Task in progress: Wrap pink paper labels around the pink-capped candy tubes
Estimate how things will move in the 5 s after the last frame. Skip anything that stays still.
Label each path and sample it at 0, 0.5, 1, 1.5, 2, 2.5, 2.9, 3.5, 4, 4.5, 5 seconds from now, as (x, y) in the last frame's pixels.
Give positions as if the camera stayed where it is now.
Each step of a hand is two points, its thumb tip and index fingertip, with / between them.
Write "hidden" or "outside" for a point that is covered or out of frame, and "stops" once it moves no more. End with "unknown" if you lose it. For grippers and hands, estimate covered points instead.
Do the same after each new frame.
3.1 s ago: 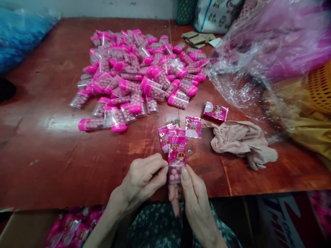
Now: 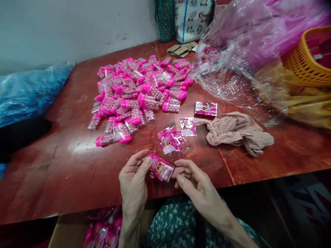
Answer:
pink-capped candy tube with pink label: (161, 167) (167, 164) (172, 166) (177, 166) (176, 166) (159, 163) (172, 163) (172, 164) (173, 167) (171, 169) (170, 165)
left hand: (151, 158)/(148, 152) (166, 166)/(160, 161) (173, 170)/(164, 168) (178, 170)/(170, 166) (175, 171)/(169, 166) (161, 167)/(153, 164) (171, 167)/(164, 163) (168, 167)/(162, 163) (171, 169)/(166, 164) (165, 163)/(168, 163) (169, 167)/(172, 163)
right hand: (179, 175)/(173, 168) (187, 168)/(181, 157) (190, 169)/(189, 158) (192, 164)/(189, 172) (188, 168)/(189, 178) (216, 156)/(217, 163) (185, 167)/(183, 164) (195, 164)/(193, 169) (186, 169)/(181, 154) (185, 173)/(181, 161) (185, 167)/(183, 164)

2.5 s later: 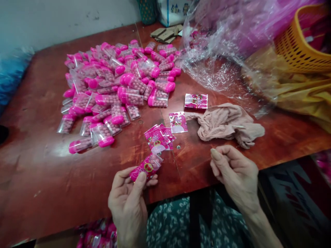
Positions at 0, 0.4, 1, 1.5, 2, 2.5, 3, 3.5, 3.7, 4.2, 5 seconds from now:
pink-capped candy tube with pink label: (146, 168) (160, 167) (162, 167) (162, 171) (160, 173) (158, 169) (166, 173) (164, 177) (164, 178) (167, 175) (164, 168)
left hand: (148, 173)/(139, 169) (160, 172)/(152, 168) (157, 171)/(150, 167) (160, 173)/(154, 167) (153, 167)/(157, 166) (158, 172)/(160, 167) (164, 174)/(168, 172) (159, 172)/(164, 174) (159, 169)/(163, 177) (163, 166)/(166, 176) (166, 170)/(167, 167)
right hand: (209, 154)/(210, 161) (175, 170)/(173, 167) (187, 164)/(185, 169) (176, 172)/(170, 155) (177, 177)/(170, 164) (175, 170)/(173, 167) (183, 161)/(182, 171) (183, 177)/(170, 178) (182, 178)/(169, 180) (189, 173)/(178, 168) (180, 168)/(175, 164)

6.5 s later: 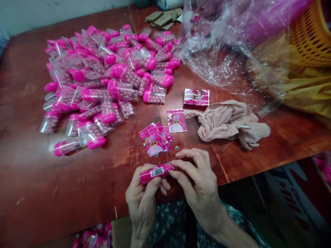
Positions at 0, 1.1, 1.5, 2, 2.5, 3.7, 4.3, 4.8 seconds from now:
pink-capped candy tube with pink label: (157, 172) (155, 177) (151, 190) (160, 200) (165, 189) (162, 195) (162, 189) (165, 178)
left hand: (158, 175)/(157, 168) (154, 180)/(154, 173) (142, 185)/(153, 190) (155, 185)/(158, 201) (159, 178)/(165, 193) (159, 178)/(161, 198) (159, 176)/(164, 190) (166, 182)/(166, 173)
right hand: (177, 169)/(171, 167) (176, 173)/(174, 167) (189, 175)/(184, 177) (182, 205)/(167, 195) (187, 184)/(174, 179) (184, 197)/(170, 187) (189, 182)/(182, 177) (181, 175)/(178, 172)

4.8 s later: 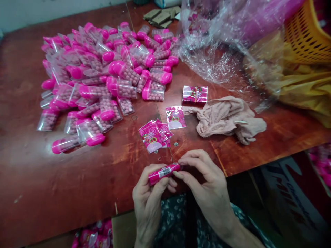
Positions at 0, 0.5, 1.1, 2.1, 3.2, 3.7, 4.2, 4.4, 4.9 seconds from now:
pink-capped candy tube with pink label: (164, 173) (166, 177) (157, 183) (159, 192) (158, 177) (160, 173) (156, 177) (129, 187) (120, 187)
left hand: (166, 177)/(165, 168) (170, 180)/(169, 171) (158, 187)/(154, 175) (171, 190)/(165, 192) (151, 174)/(159, 178) (150, 175)/(154, 157) (155, 178)/(145, 162) (128, 190)/(119, 177) (132, 192)/(127, 184)
right hand: (180, 170)/(177, 166) (184, 168)/(181, 178) (181, 182)/(175, 169) (172, 186)/(169, 180) (174, 183)/(174, 186) (177, 176)/(166, 169) (171, 176)/(163, 166) (180, 172)/(169, 160) (181, 171)/(168, 162)

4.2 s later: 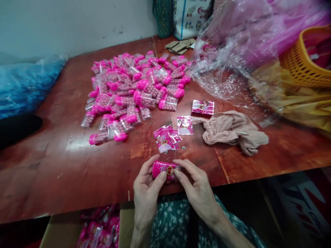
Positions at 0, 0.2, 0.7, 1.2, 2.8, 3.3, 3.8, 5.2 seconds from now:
pink-capped candy tube with pink label: (165, 171) (145, 173) (138, 173) (147, 167) (167, 177) hidden hidden hidden
beige cloth rag: (234, 131) (234, 131) (234, 131) (234, 131) (234, 131) (234, 131) (229, 129) (225, 131)
left hand: (165, 170)/(157, 157) (145, 174)/(139, 164) (146, 179)/(143, 172) (145, 169)/(141, 164) (168, 177)/(164, 176) unknown
right hand: (178, 172)/(172, 163) (186, 170)/(178, 158) (187, 170)/(177, 159) (176, 172)/(171, 163) (182, 170)/(174, 167) (178, 168)/(173, 162) (229, 145)/(242, 129) (237, 133)/(239, 134)

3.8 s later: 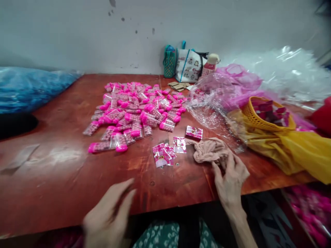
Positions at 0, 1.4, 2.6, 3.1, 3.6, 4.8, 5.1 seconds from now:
pink-capped candy tube: (136, 129) (136, 129) (136, 129) (136, 129) (136, 129) (155, 167) (153, 168)
pink label sleeve: (159, 156) (161, 151) (161, 155) (148, 162) (119, 162) (130, 161) (132, 160)
left hand: (149, 186)/(151, 175) (159, 156)/(159, 156) (164, 157)/(163, 157) (145, 158)/(144, 160) (111, 157)/(109, 157) (122, 155)/(123, 154) (127, 156)/(128, 155)
right hand: (213, 163)/(222, 152) (219, 155)/(221, 156) (166, 163)/(164, 162) (157, 161)/(157, 173) (135, 130)/(127, 129) (154, 171)/(155, 156) (153, 172)/(155, 159)

